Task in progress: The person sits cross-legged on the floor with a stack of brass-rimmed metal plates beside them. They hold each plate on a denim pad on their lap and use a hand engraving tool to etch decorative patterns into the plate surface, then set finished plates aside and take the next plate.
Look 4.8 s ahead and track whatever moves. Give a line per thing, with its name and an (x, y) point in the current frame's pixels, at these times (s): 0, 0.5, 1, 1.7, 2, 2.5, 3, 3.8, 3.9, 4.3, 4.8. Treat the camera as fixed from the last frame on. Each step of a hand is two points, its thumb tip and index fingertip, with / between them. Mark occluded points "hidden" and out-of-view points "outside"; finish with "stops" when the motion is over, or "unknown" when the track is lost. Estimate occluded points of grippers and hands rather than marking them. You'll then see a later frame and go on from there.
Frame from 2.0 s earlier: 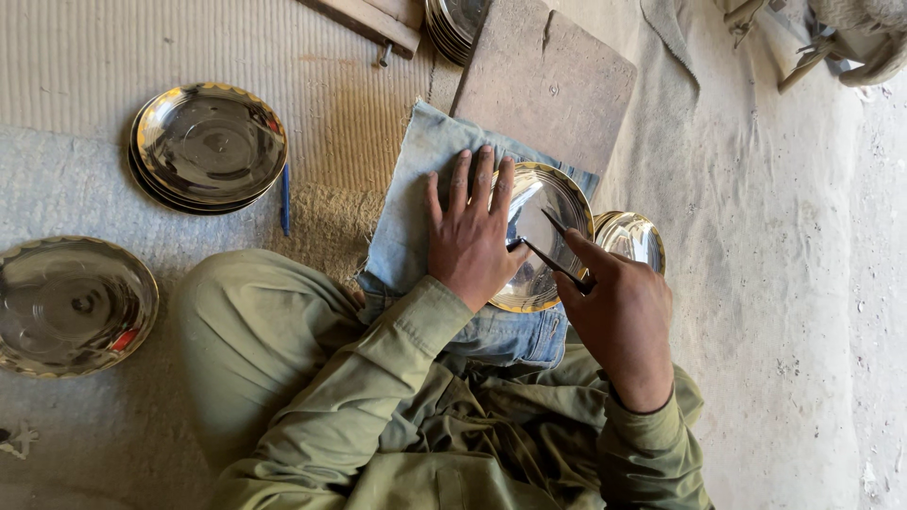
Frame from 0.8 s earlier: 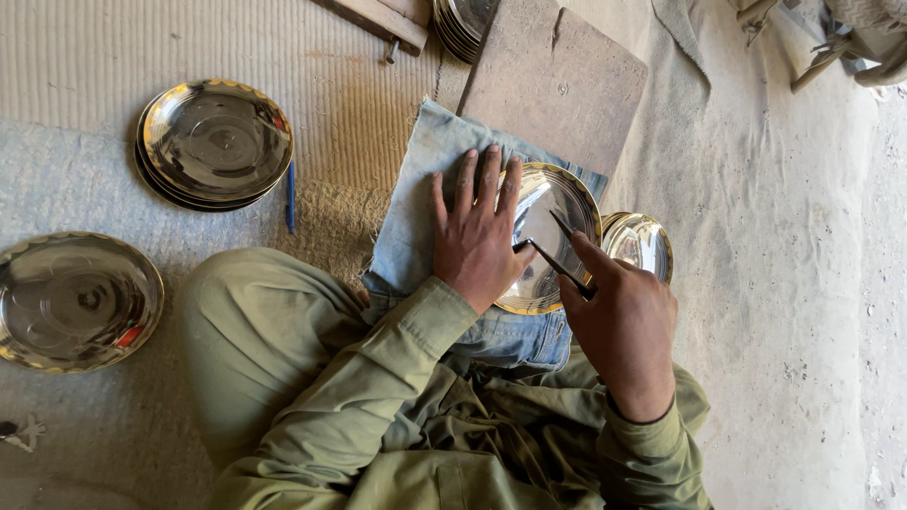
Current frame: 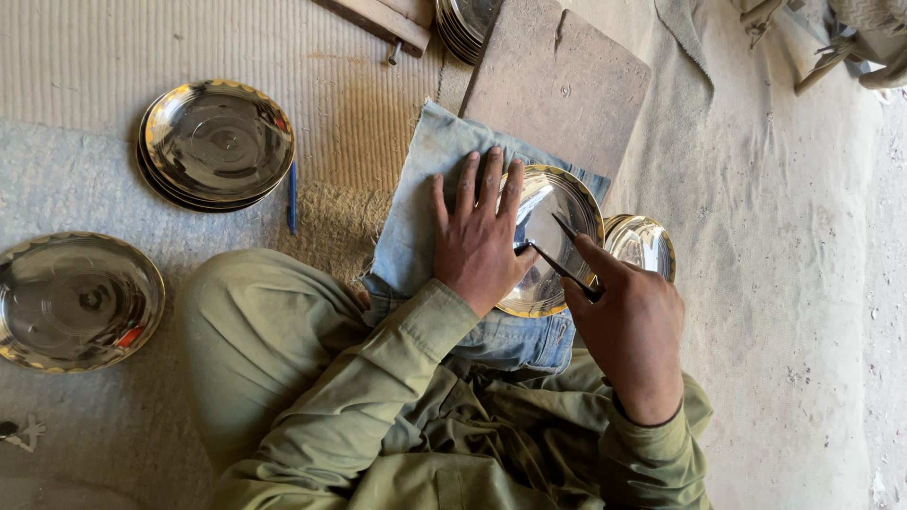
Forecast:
metal divider engraving tool: (578, 269) (578, 267) (577, 267) (579, 265) (578, 271) (575, 272) (574, 268) (542, 268) (544, 268) stops
left hand: (535, 256)/(513, 159) (535, 257)/(512, 158) (533, 255)/(513, 159) (537, 259)/(526, 160) (540, 258)/(522, 158) (536, 253)/(522, 164) (540, 257)/(524, 167) (492, 183)/(485, 200) (505, 179)/(497, 185) (477, 194)/(476, 200) (464, 230)/(457, 231)
right hand: (564, 284)/(577, 234) (565, 281)/(578, 234) (564, 283)/(579, 234) (568, 279)/(579, 229) (565, 288)/(578, 236) (563, 287)/(579, 240) (563, 282)/(573, 234) (568, 293)/(550, 288) (573, 297)/(546, 291) (576, 296)/(561, 296) (582, 304)/(566, 305)

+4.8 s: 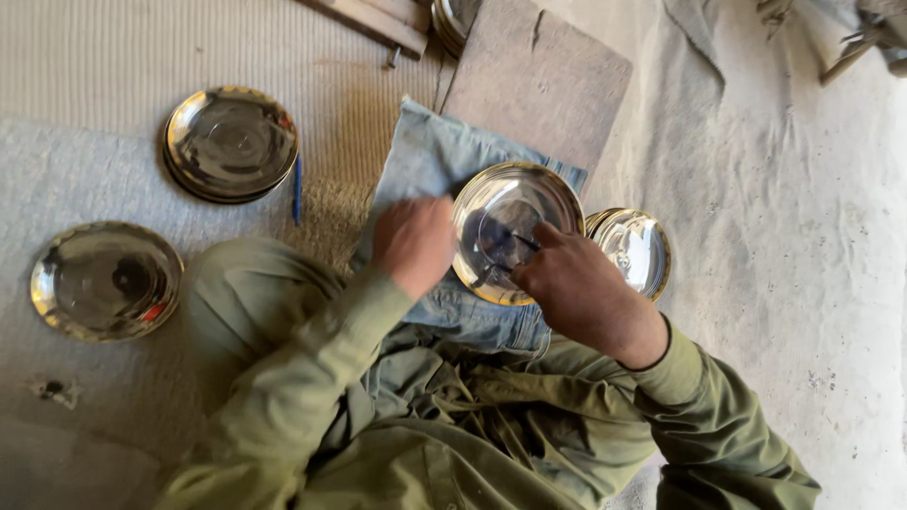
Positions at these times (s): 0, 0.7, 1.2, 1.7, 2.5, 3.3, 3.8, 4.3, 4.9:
metal divider engraving tool: (522, 258) (540, 248) (545, 248) (718, 256) (697, 278) (623, 248) (648, 252) (553, 275) (544, 267)
brass-rimmed metal plate: (517, 232) (524, 223) (518, 220) (220, 139) stops
brass-rimmed metal plate: (631, 254) (631, 254) (631, 254) (631, 254) (636, 254) (517, 235) (505, 239) stops
left hand: (447, 221)/(440, 222) (517, 172)/(517, 150) (496, 144)/(483, 151) (266, 143)/(253, 133) outside/(563, 489) unknown
right hand: (552, 290)/(537, 290) (575, 269)/(528, 266) (571, 269)/(547, 256) (702, 250)/(722, 247) (673, 265)/(676, 286) (593, 245)/(583, 248) (614, 264)/(639, 235) (549, 296)/(572, 246) (533, 287)/(555, 241)

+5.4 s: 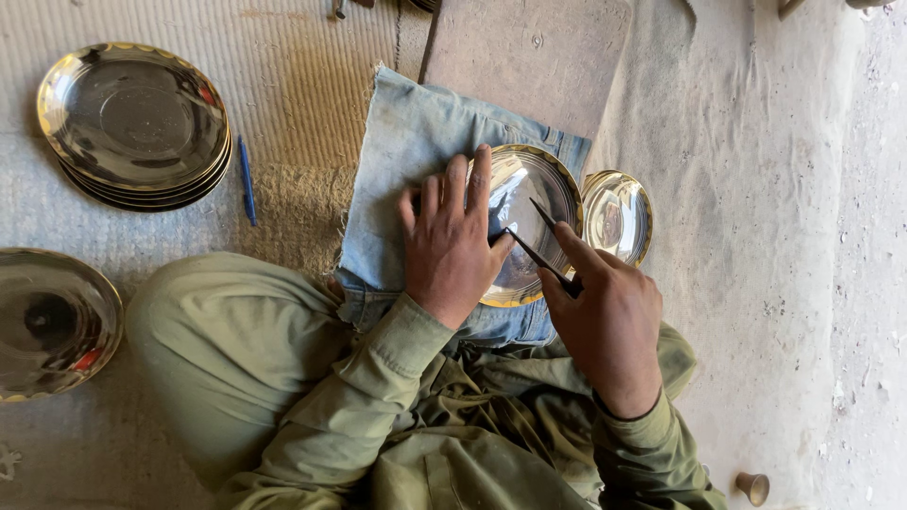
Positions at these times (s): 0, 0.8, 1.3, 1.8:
metal divider engraving tool: (550, 254) (514, 255) (518, 252) (521, 253)
left hand: (513, 239)/(478, 143) (460, 161)/(453, 176) (464, 151)/(463, 154) (447, 196)/(437, 204)
right hand: (541, 275)/(557, 223) (539, 284)/(523, 280) (556, 279)/(543, 282) (558, 283)/(535, 286)

